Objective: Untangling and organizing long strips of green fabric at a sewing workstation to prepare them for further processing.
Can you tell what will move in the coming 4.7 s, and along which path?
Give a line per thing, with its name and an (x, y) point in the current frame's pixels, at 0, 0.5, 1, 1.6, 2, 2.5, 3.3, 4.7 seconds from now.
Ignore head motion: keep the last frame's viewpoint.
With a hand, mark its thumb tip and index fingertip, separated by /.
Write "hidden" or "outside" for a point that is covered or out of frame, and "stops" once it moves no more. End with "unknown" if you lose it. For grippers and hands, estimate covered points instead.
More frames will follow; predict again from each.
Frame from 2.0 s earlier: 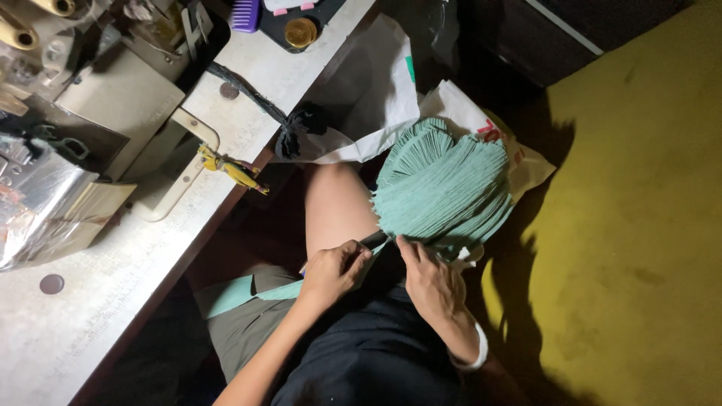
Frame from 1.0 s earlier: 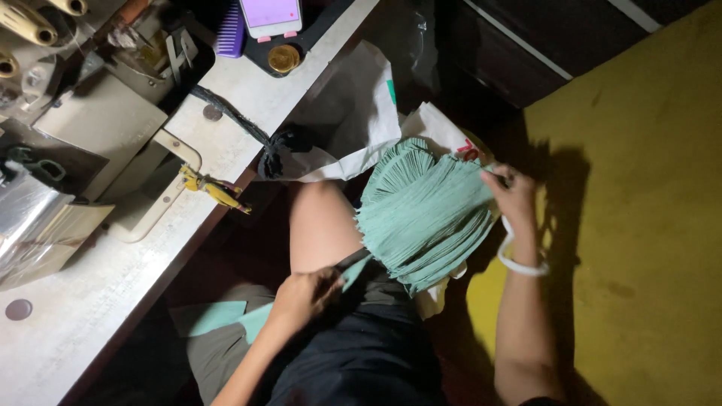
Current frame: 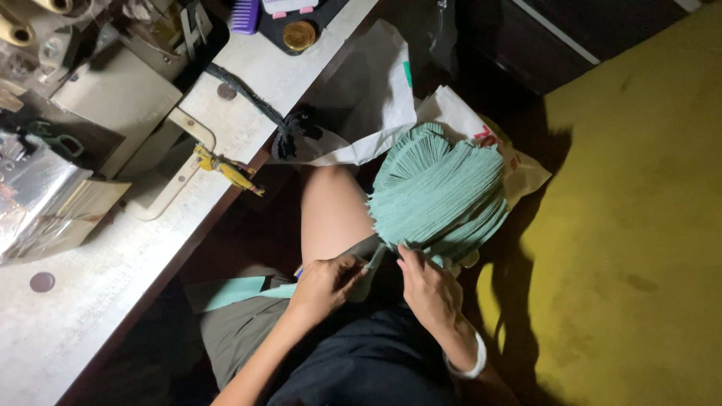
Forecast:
long green fabric strip: (368, 271) (397, 309) (370, 255) (371, 260) (372, 277) (417, 284) (377, 263) (377, 255)
small dark thread snips: (406, 249) (570, 268) (520, 165) (403, 246) (422, 268) (613, 242) (400, 256) (517, 166)
left hand: (364, 271)/(357, 274) (360, 323)/(369, 304) (359, 265)/(355, 265) (365, 267)/(363, 268) (372, 275)/(360, 286) (352, 317)/(363, 303) (375, 258)/(373, 260) (368, 265)/(363, 252)
right hand: (401, 261)/(402, 251) (545, 272)/(539, 253) (497, 160)/(520, 151) (396, 260)/(397, 244) (405, 277)/(410, 244) (581, 225)/(586, 223) (405, 265)/(408, 246) (499, 157)/(502, 156)

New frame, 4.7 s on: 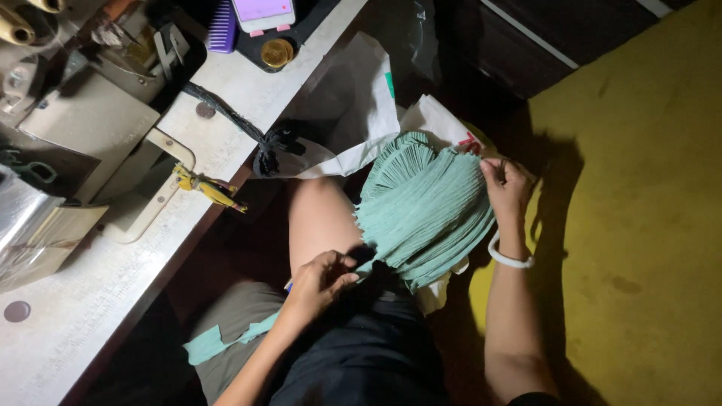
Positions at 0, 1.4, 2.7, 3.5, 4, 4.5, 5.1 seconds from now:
long green fabric strip: (365, 267) (372, 264) (355, 267) (385, 304) (430, 303) (438, 325) (365, 269)
small dark thread snips: (501, 173) (405, 271) hidden (419, 292) hidden hidden (519, 165)
left hand: (356, 279)/(351, 266) (371, 278)/(365, 270) (345, 278)/(340, 275) (370, 316)/(366, 312) (349, 340)/(352, 303) (346, 344)/(344, 343) (350, 279)/(343, 283)
right hand: (483, 164)/(486, 163) (379, 276)/(391, 258) (459, 203)/(486, 187) (390, 304)/(380, 281) (668, 266)/(672, 305) unknown

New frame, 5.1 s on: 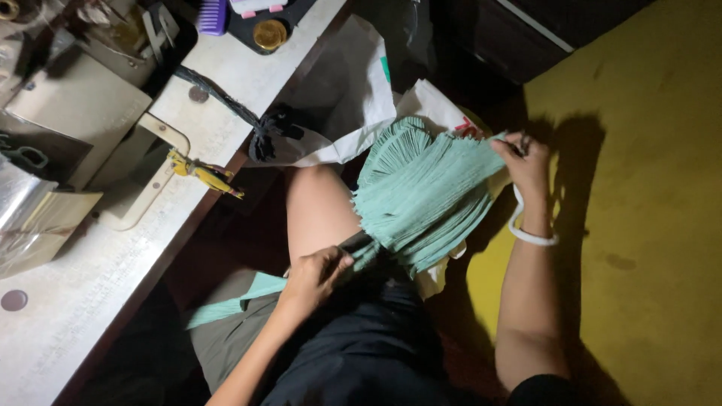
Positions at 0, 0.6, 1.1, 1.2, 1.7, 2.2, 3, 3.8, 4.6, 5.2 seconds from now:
long green fabric strip: (365, 253) (361, 252) (392, 279) (379, 294) (357, 253) (350, 266) (391, 290) (356, 254) (389, 266) (378, 260)
small dark thread snips: (518, 147) (388, 239) (435, 265) (531, 250) (504, 150) (396, 245) (577, 240) (402, 248) (448, 261) (509, 149)
left hand: (351, 262)/(344, 266) (348, 255)/(344, 262) (374, 288)/(358, 298) (345, 312)/(343, 312) (333, 280)/(319, 289) (334, 276)/(326, 282) (342, 307)/(350, 299) (358, 265)/(349, 278) (371, 285)/(385, 259) (370, 273)/(360, 282)
right hand: (488, 145)/(502, 142) (384, 252)/(388, 233) (409, 271)/(413, 268) (498, 244)/(500, 244) (486, 148)/(494, 142) (395, 254)/(399, 237) (536, 233)/(542, 224) (402, 259)/(407, 237) (424, 255)/(419, 252) (488, 144)/(501, 146)

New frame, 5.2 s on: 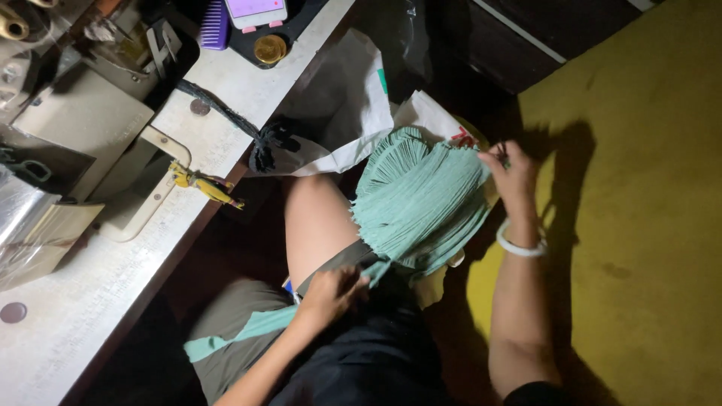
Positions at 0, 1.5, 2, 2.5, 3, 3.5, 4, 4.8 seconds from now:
long green fabric strip: (376, 271) (353, 258) (368, 298) (357, 288) (345, 275) (329, 296) (313, 282) (371, 302)
small dark thread snips: (503, 159) (386, 256) (549, 261) (525, 171) (429, 241) (396, 259) (365, 281) (612, 243)
left hand: (368, 283)/(359, 293) (354, 264)/(349, 271) (330, 325)/(339, 303) (330, 309)/(309, 320) (326, 295)/(316, 292) (325, 289)/(330, 295) (332, 264)/(332, 248) (289, 354)/(270, 374)
right hand: (483, 154)/(495, 156) (378, 264)/(382, 243) (504, 257)/(504, 246) (510, 162)/(518, 163) (424, 239)/(434, 225) (380, 267)/(389, 249) (329, 301)/(335, 256) (576, 245)/(580, 229)

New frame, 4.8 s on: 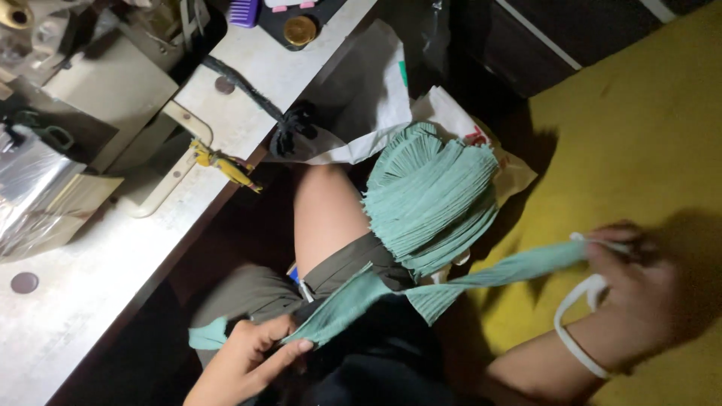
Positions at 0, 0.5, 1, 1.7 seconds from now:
long green fabric strip: (389, 293) (407, 279) (367, 254) (361, 253)
small dark thread snips: (632, 250) (632, 239) (542, 181) (516, 159)
left hand: (306, 339)/(286, 358) (313, 314)/(297, 328) (320, 288)/(314, 291) (339, 280)/(330, 280)
right hand: (595, 250)/(600, 234) (597, 227)/(585, 213) (522, 172)/(521, 174) (493, 156)/(500, 154)

